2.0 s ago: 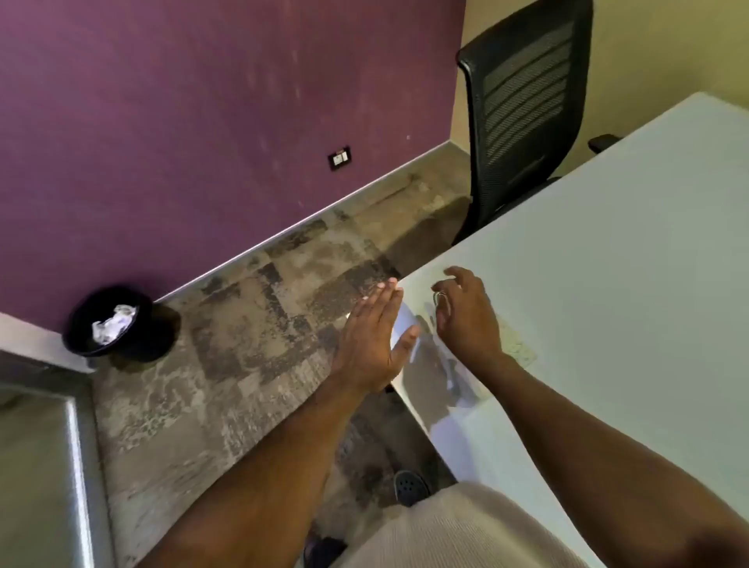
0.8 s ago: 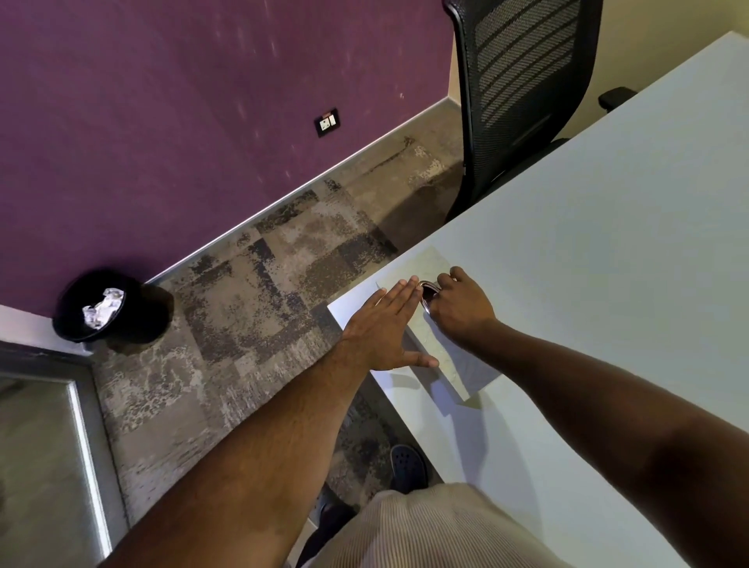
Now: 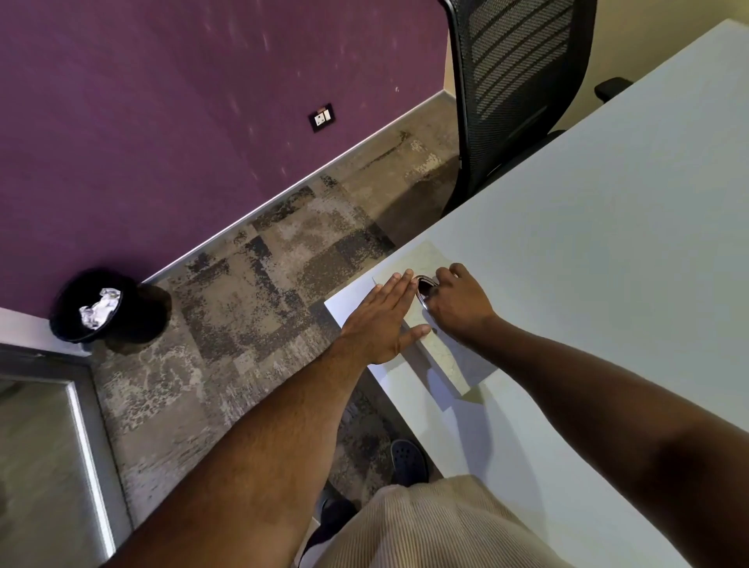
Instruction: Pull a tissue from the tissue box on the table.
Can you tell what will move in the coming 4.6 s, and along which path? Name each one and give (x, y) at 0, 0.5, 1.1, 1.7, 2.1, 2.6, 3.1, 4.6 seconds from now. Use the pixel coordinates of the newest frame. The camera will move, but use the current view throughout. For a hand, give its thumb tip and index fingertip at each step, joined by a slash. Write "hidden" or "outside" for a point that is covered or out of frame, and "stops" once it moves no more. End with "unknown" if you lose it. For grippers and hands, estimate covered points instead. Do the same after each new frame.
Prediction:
white tissue: hidden hidden hidden (444, 308) (445, 307) (445, 307) (446, 306) (376, 287)
left hand: (427, 325)/(413, 279) (427, 322)/(410, 277) (429, 325)/(412, 276) (429, 322)/(411, 276) (429, 321)/(411, 276) (431, 323)/(411, 275) (431, 326)/(411, 275) (334, 285)/(359, 295)
right hand: (433, 305)/(439, 297) (432, 308)/(440, 296) (438, 313)/(440, 297) (440, 290)/(444, 286) (429, 312)/(429, 294) (420, 310)/(418, 277) (439, 287)/(447, 289) (389, 268)/(374, 281)

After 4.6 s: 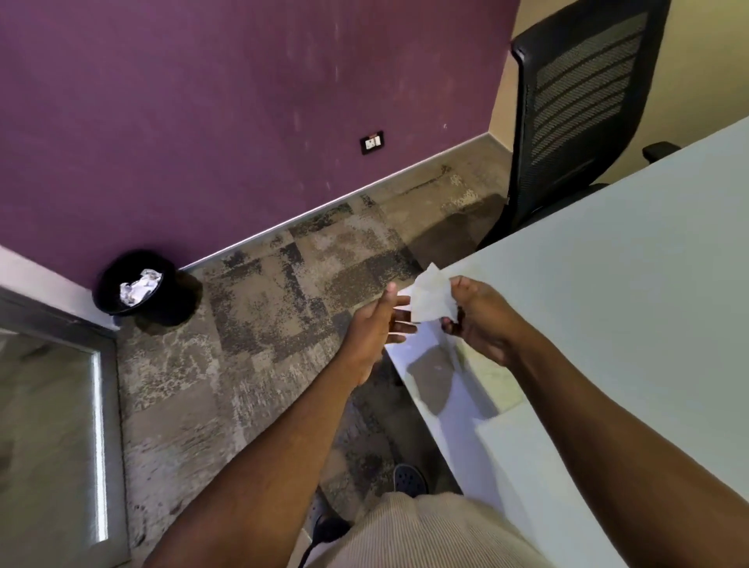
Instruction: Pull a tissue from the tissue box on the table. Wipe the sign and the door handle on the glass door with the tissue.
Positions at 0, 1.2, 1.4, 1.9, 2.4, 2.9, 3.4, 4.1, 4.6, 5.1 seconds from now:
white tissue: (431, 297) outside outside outside hidden hidden hidden hidden hidden hidden
left hand: (394, 289)/(412, 302) outside outside unknown
right hand: (446, 281)/(431, 291) outside outside outside unknown

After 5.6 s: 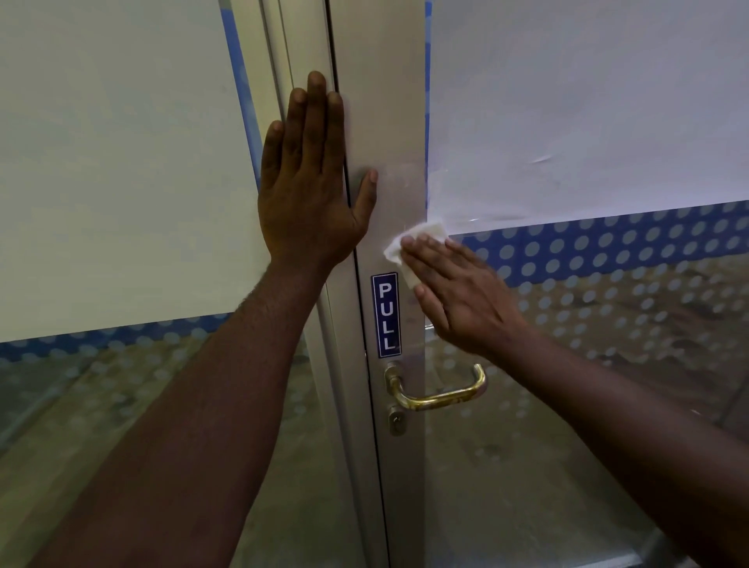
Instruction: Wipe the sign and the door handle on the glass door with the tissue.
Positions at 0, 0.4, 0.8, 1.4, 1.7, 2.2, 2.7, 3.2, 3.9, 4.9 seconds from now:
white tissue: (415, 246) (406, 259) (402, 278) (398, 219) (395, 249) (395, 226) (390, 298) (411, 329) (412, 273) (386, 319)
right hand: (416, 284)/(409, 249) (401, 299)/(399, 260) (391, 316)/(393, 273) (376, 261)/(380, 218) (378, 292)/(381, 247) (373, 273)/(379, 226) (381, 341)/(383, 297) (412, 372)/(401, 331) (439, 316)/(404, 279) (418, 335)/(380, 326)

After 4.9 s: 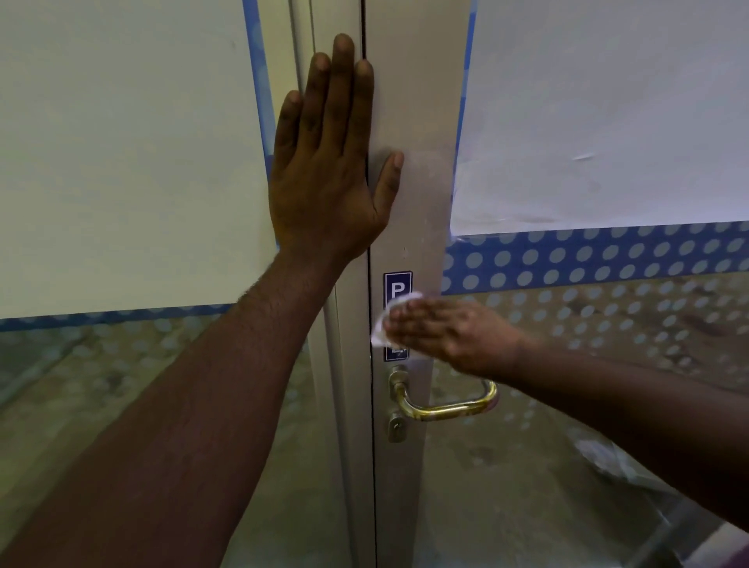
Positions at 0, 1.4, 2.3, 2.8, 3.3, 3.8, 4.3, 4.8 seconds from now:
white tissue: (396, 321) (403, 265) (405, 346) (424, 292) (429, 254) (418, 343) (405, 265) (389, 359)
right hand: (428, 340)/(388, 328) (429, 293)/(395, 276) (413, 357)/(400, 340) (432, 300)/(429, 293) (435, 270)/(434, 256) (424, 351)/(417, 343) (411, 275)/(408, 261) (400, 362)/(387, 348)

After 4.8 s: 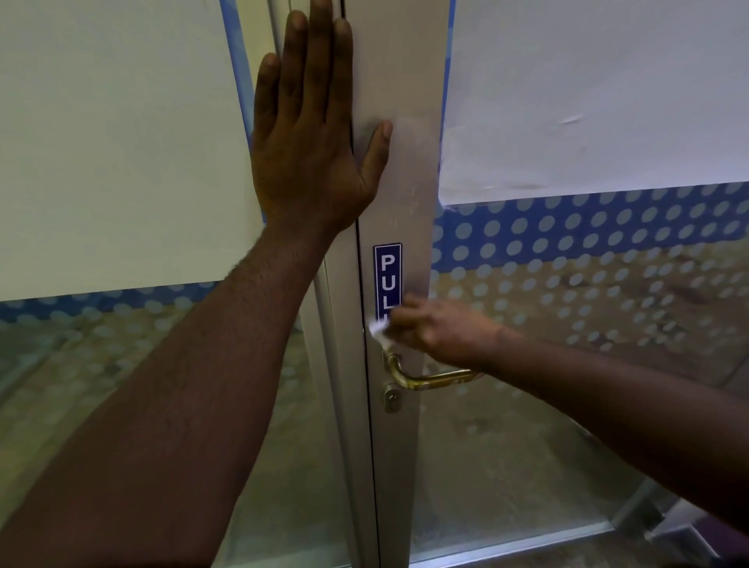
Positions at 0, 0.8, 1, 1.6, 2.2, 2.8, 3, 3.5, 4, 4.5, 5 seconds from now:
white tissue: (382, 331) (408, 241) (408, 316) (416, 223) (381, 346) (371, 345) (372, 354) (390, 345) (380, 362) (400, 357) (400, 346)
left hand: (379, 108)/(321, 24) (380, 109)/(323, 25) (381, 108)/(321, 23) (383, 109)/(322, 21) (379, 108)/(320, 27) (381, 149)/(329, 73) stops
right hand: (392, 334)/(380, 322) (417, 254)/(411, 238) (420, 321)/(407, 308) (422, 240)/(421, 231) (391, 342)/(385, 335) (379, 366)/(370, 337) (384, 355)/(380, 337) (398, 339)/(404, 331) (398, 364)/(393, 361) (395, 380)/(391, 376) (391, 360)/(389, 355)

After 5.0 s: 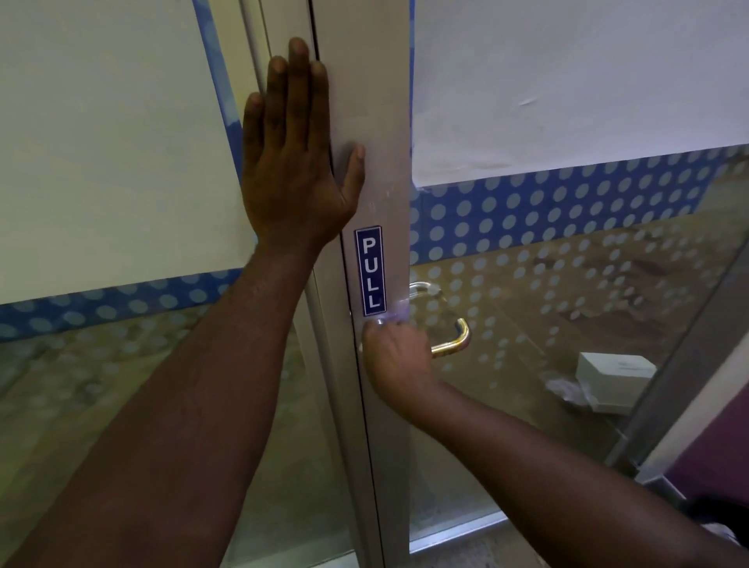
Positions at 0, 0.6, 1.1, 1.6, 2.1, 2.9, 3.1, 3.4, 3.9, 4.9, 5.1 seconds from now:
white tissue: (386, 324) (390, 336) (386, 329) (386, 333) (381, 333) (374, 333) (374, 335) (378, 326) (382, 321) (424, 348) (402, 357)
left hand: (353, 133)/(299, 63) (353, 130)/(299, 65) (355, 133)/(299, 66) (355, 133)/(299, 66) (358, 136)/(301, 73) (354, 135)/(300, 76) (354, 135)/(300, 79) (354, 140)/(300, 81) (359, 142)/(307, 83) (363, 140)/(302, 75) (364, 141)/(298, 79)
right hand: (379, 338)/(377, 334) (393, 331)/(397, 329) (387, 322)/(395, 317) (388, 328)/(396, 329) (375, 341)/(370, 311) (375, 366)/(375, 357) (368, 366)/(368, 354) (382, 357)/(379, 339) (372, 342)/(375, 329) (441, 355)/(427, 349) (419, 362)/(405, 357)

